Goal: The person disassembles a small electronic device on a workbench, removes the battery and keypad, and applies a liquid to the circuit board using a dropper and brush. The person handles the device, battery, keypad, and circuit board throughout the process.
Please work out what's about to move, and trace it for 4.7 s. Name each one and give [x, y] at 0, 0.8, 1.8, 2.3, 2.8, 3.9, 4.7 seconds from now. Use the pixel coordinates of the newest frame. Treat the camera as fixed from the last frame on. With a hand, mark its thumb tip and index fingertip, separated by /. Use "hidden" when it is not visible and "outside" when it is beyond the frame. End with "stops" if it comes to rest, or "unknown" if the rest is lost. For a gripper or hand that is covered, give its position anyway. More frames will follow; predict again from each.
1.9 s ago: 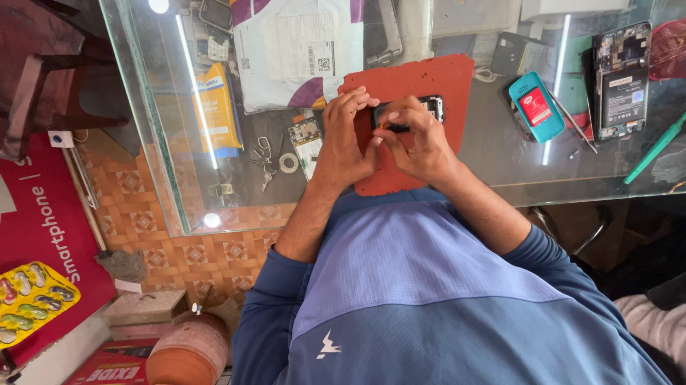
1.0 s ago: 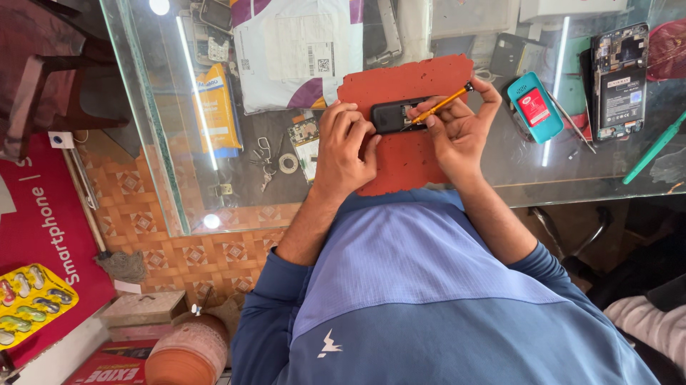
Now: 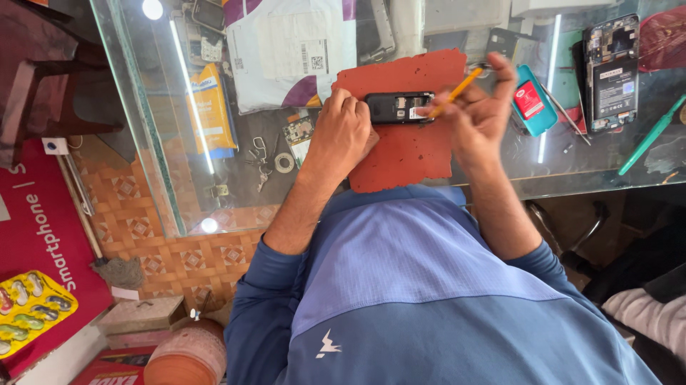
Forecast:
orange precision screwdriver: [456, 92] [508, 95] [463, 88] [392, 88] [378, 94] hidden [384, 96]
teal back cover with red battery: [532, 101] [488, 93] [489, 87] stops
left hand: [360, 121]/[356, 113] [385, 114]/[385, 108] [392, 129]/[376, 81] [387, 131]/[351, 83] [385, 130]/[346, 82] stops
right hand: [447, 105]/[490, 63] [467, 111]/[509, 98] [445, 95]/[486, 64] [387, 99]/[406, 81] [368, 100]/[382, 85] [380, 111]/[383, 97] [369, 102]/[386, 73]

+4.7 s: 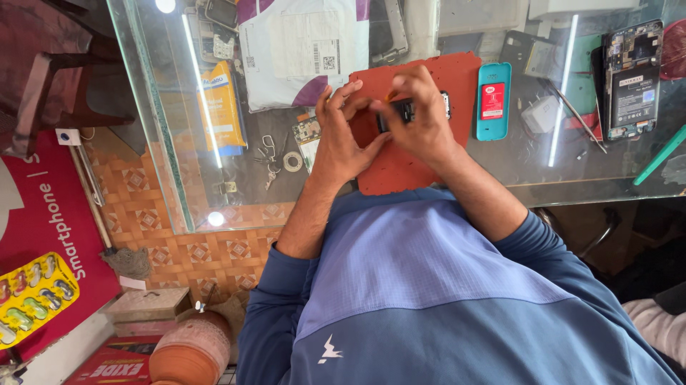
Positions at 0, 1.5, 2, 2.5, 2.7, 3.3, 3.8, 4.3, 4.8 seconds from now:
orange precision screwdriver: [389, 97] [454, 103] [434, 111] [435, 112] [429, 123] [413, 155] stops
left hand: [389, 135]/[352, 86] [405, 106]/[400, 101] [403, 104]/[399, 98] [401, 103]/[398, 98] [400, 106]/[400, 100] [403, 105]/[399, 99] [403, 104]/[400, 98] [403, 102]/[400, 99] [486, 130]/[482, 119]
right hand: [376, 103]/[393, 74] [435, 114]/[473, 98] [416, 116]/[438, 105] [421, 130]/[442, 112] [431, 121]/[446, 106] [424, 133]/[422, 113] [420, 132]/[417, 116] [421, 129]/[421, 116] [501, 124]/[508, 117]

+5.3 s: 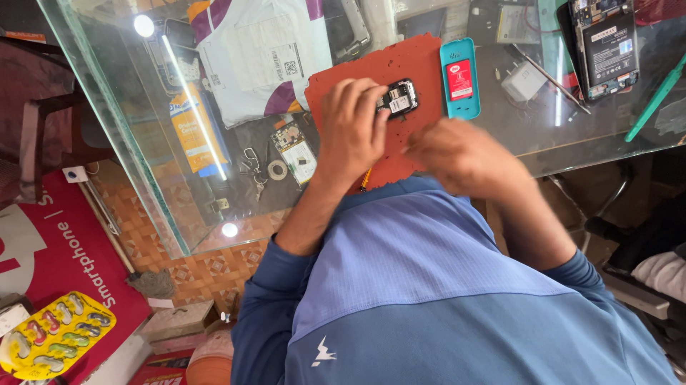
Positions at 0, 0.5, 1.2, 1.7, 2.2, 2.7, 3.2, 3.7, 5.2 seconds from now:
black and teal keypad phone: [388, 102] [378, 107] [378, 116] [376, 119] [378, 117] [380, 117] [379, 116] [384, 116] [373, 111]
orange precision screwdriver: [368, 174] [361, 180] [394, 88] [380, 97] [373, 102] [375, 98] [387, 87] [429, 74] [558, 78]
left hand: [387, 111]/[383, 87] [365, 131]/[346, 95] [377, 138]/[364, 106] [377, 137]/[363, 105] [377, 135]/[362, 105] [378, 137]/[365, 106] [376, 138]/[364, 106] [378, 109]/[374, 96] [439, 112]/[434, 105]
right hand: [431, 167]/[414, 160] [382, 184]/[377, 174] [396, 92]/[417, 78] [364, 107]/[378, 89] [391, 103]/[390, 92] [377, 99]/[385, 73] [378, 101]/[401, 68] [431, 79]/[473, 35] [533, 92]/[584, 70]

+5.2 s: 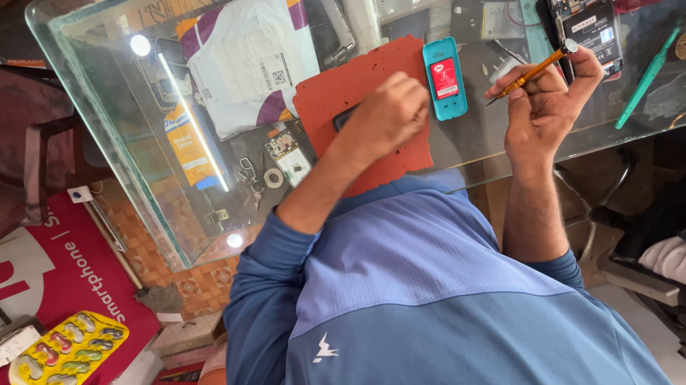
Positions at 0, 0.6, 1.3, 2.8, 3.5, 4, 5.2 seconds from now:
black and teal keypad phone: [359, 115] [381, 108] [370, 114] [369, 114] [369, 113] [371, 114] [374, 118]
orange precision screwdriver: [531, 73] [479, 90] [420, 110] [418, 101] [403, 112] [426, 98] [417, 80]
left hand: [424, 112]/[419, 106] [401, 132]/[385, 90] [379, 129]/[365, 102] [377, 129]/[361, 100] [380, 127]/[368, 109] [378, 131]/[367, 111] [380, 137]/[373, 115]
right hand: [517, 86]/[564, 62] [459, 99]/[511, 77] [407, 113]/[433, 106] [399, 112]/[428, 89] [405, 119]/[400, 106] [423, 100]/[427, 92] [410, 87]/[436, 68]

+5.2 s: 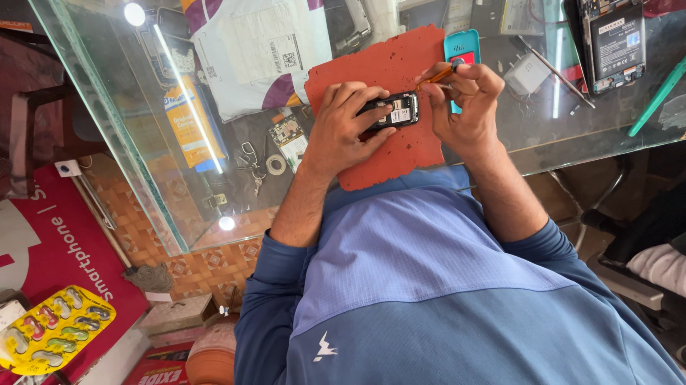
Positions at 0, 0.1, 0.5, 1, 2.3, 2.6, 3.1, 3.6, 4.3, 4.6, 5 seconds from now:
black and teal keypad phone: [387, 112] [386, 112] [386, 112] [387, 112] [390, 112] [388, 114] [389, 112] [369, 95] [369, 111] stops
orange precision screwdriver: [438, 76] [432, 82] [418, 87] [433, 74] [422, 84] [415, 95] [455, 86] [526, 62] [527, 73] stops
left hand: [392, 132]/[388, 110] [393, 132]/[387, 109] [394, 132]/[387, 108] [393, 132]/[387, 109] [394, 133]/[387, 112] [394, 133]/[389, 112] [394, 131]/[387, 107] [361, 99]/[349, 58] [375, 111]/[355, 68] [377, 112]/[355, 70] [381, 116]/[359, 71]
right hand: [429, 83]/[461, 65] [424, 88]/[451, 75] [413, 95]/[428, 83] [415, 83]/[441, 59] [418, 96]/[419, 78] [413, 96]/[420, 94] [450, 91]/[464, 86] [531, 78]/[529, 66] [398, 146]/[384, 121] stops

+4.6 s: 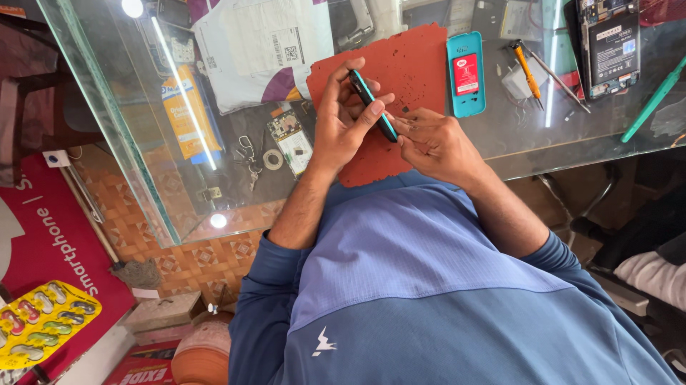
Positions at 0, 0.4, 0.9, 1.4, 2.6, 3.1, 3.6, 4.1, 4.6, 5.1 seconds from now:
black and teal keypad phone: [373, 105] [374, 106] [361, 102] [364, 107] [372, 89] stops
thin metal pry tool: [555, 77] [555, 77] [555, 77] hidden [495, 116] [484, 115] [490, 112] [482, 138] [455, 149] [480, 92]
left hand: [380, 106]/[360, 62] [383, 109]/[364, 64] [374, 111]/[339, 56] [388, 119]/[365, 94] [352, 97]/[352, 84] [369, 93]/[351, 75] [371, 90]/[350, 76] [375, 90]/[352, 77] [377, 89]/[354, 76] [387, 100]/[360, 68]
right hand: [403, 141]/[385, 116] [400, 144]/[387, 120] [541, 75]/[544, 63] [588, 69]/[588, 63] [434, 106]/[441, 101] [418, 104]/[424, 98] [423, 106]/[431, 103] [422, 108]/[424, 110] [409, 101]/[412, 104] [407, 101]/[417, 93]

